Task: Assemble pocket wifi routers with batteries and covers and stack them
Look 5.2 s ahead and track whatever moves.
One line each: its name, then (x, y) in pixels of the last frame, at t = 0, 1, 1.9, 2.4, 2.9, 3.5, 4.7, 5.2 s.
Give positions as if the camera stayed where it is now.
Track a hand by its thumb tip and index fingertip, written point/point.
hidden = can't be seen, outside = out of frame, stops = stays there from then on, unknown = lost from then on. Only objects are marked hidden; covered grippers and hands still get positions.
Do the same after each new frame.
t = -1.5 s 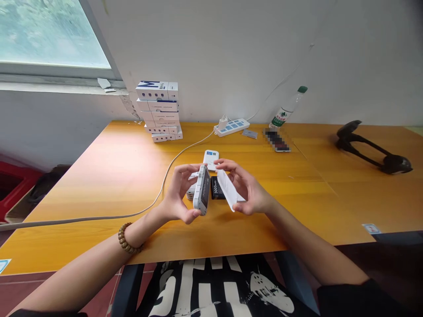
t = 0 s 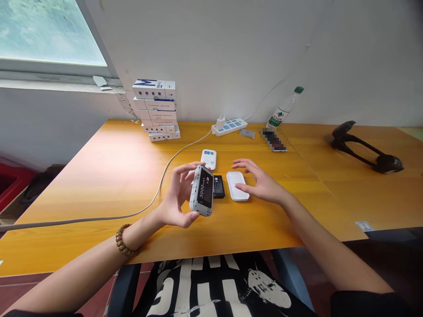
pocket wifi router body: (202, 190) (195, 177) (189, 169) stops
black 3000mAh battery: (206, 188) (210, 178) (216, 184) stops
left hand: (201, 220)/(197, 170) (203, 206)/(188, 164) (195, 187)/(177, 154) (197, 187)/(180, 155) (197, 188)/(180, 155) (197, 189)/(181, 155) (197, 189)/(181, 155) (194, 186)/(178, 153)
right hand: (234, 186)/(230, 170) (219, 172)/(228, 167) (219, 188)/(215, 176) (219, 197)/(210, 177) (221, 197)/(209, 175) (215, 197)/(204, 174) (213, 199)/(200, 174) (211, 200)/(202, 168)

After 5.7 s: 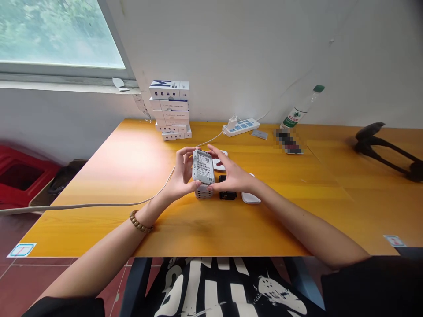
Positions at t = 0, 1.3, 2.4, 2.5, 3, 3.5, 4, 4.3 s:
pocket wifi router body: (220, 163) (219, 160) (213, 179) (213, 179) (213, 179) (208, 176) (210, 184) (213, 183)
white router back cover: (220, 161) (219, 159) (216, 178) (217, 178) (218, 178) (220, 173) (253, 179) (250, 186)
left hand: (202, 185)/(197, 152) (192, 159)/(195, 155) (220, 200)/(219, 174) (220, 199)/(220, 174) (222, 200)/(221, 175) (219, 200)/(212, 171) (217, 211)/(218, 177) (218, 209)/(214, 177)
right hand: (206, 189)/(205, 143) (218, 171)/(213, 149) (223, 200)/(216, 160) (224, 201)/(216, 161) (224, 202)/(219, 162) (223, 191)/(218, 162) (256, 172)/(254, 168) (255, 180)/(252, 174)

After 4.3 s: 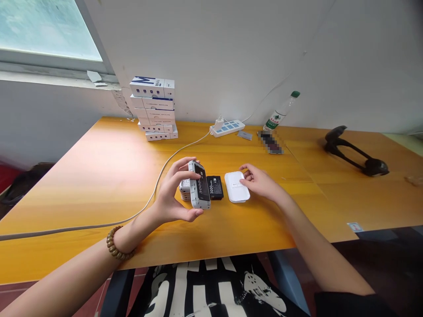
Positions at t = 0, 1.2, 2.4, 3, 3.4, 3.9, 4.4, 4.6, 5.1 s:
pocket wifi router body: (199, 185) (203, 196) (187, 168) stops
white router back cover: (237, 186) (238, 176) stops
black 3000mAh battery: (203, 183) (209, 194) (214, 186) stops
left hand: (205, 211)/(200, 178) (208, 223)/(202, 182) (194, 185)/(176, 155) stops
right hand: (241, 180)/(239, 174) (213, 176)/(213, 178) (215, 199)/(207, 179) (216, 200)/(204, 177) (215, 200)/(204, 172) (216, 200)/(205, 170) (217, 200)/(207, 169) (215, 202)/(206, 169) (209, 201)/(203, 169)

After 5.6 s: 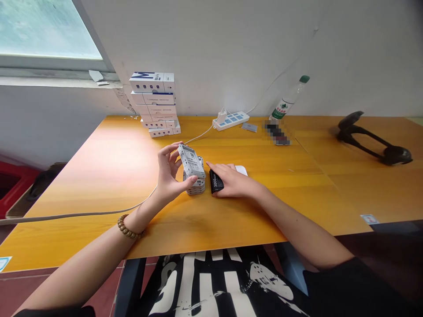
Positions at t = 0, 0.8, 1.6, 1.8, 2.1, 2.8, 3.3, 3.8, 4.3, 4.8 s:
left hand: (198, 180)/(179, 148) (192, 180)/(184, 147) (189, 186)/(192, 150) (187, 179)/(190, 148) (168, 142)/(178, 145) (193, 157)/(192, 153) stops
right hand: (214, 194)/(204, 164) (199, 182)/(199, 137) (197, 187)/(198, 143) (200, 179)/(201, 140) (231, 143)/(229, 138) (232, 147)/(228, 142) stops

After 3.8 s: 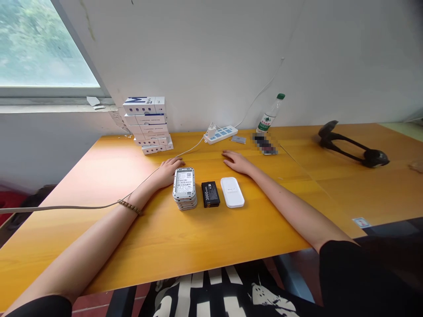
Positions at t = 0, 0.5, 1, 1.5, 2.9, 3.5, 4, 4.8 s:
pocket wifi router body: (184, 182) (184, 182) (184, 182) (184, 182) (191, 205) (211, 246) (214, 248) (215, 235)
black 3000mAh battery: (210, 193) (210, 193) (210, 193) (210, 193) (217, 185) (216, 230) stops
left hand: (183, 173)/(185, 166) (183, 172)/(185, 166) (183, 172)/(185, 166) (184, 170)/(185, 167) (197, 233)/(203, 189) (214, 272)/(208, 239) (212, 266)/(207, 237) (215, 258)/(213, 220)
right hand: (224, 160)/(220, 154) (224, 161)/(220, 154) (224, 160)/(220, 154) (224, 160)/(220, 154) (217, 196)/(210, 185) (219, 248)/(212, 231) (216, 248)/(206, 234) (234, 208)/(222, 179)

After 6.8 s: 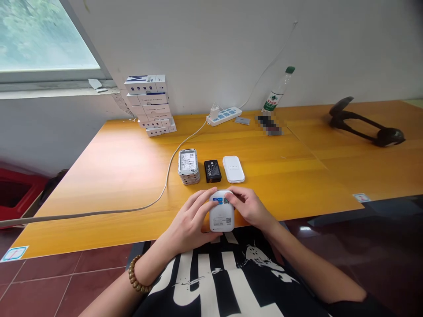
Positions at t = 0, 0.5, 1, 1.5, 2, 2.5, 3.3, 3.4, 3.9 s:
pocket wifi router body: (188, 162) (188, 162) (188, 162) (188, 162) (188, 162) (188, 162) (203, 189) (209, 204) (212, 212)
black 3000mAh battery: (212, 170) (212, 170) (212, 170) (212, 170) (212, 170) (212, 170) (212, 170) (212, 170) (211, 201)
pocket wifi router body: (221, 212) (214, 214) (212, 199) (210, 213) (220, 211) (258, 165) (252, 159) stops
white router back cover: (221, 211) (214, 214) (212, 197) (210, 212) (221, 211) (258, 163) (252, 157) stops
left hand: (219, 229)/(220, 202) (208, 200)/(205, 209) (215, 210)/(211, 218) (208, 199)/(200, 217) (220, 196)/(209, 215) (193, 176)/(186, 151) (206, 209)/(200, 181) (211, 224)/(205, 196) (216, 230)/(206, 192)
right hand: (222, 193)/(226, 204) (216, 208)/(218, 210) (212, 212)/(215, 213) (213, 217)/(208, 208) (219, 236)/(211, 183) (257, 178)/(249, 150) (219, 178)/(210, 159) (215, 181)/(205, 164) (217, 212)/(209, 197)

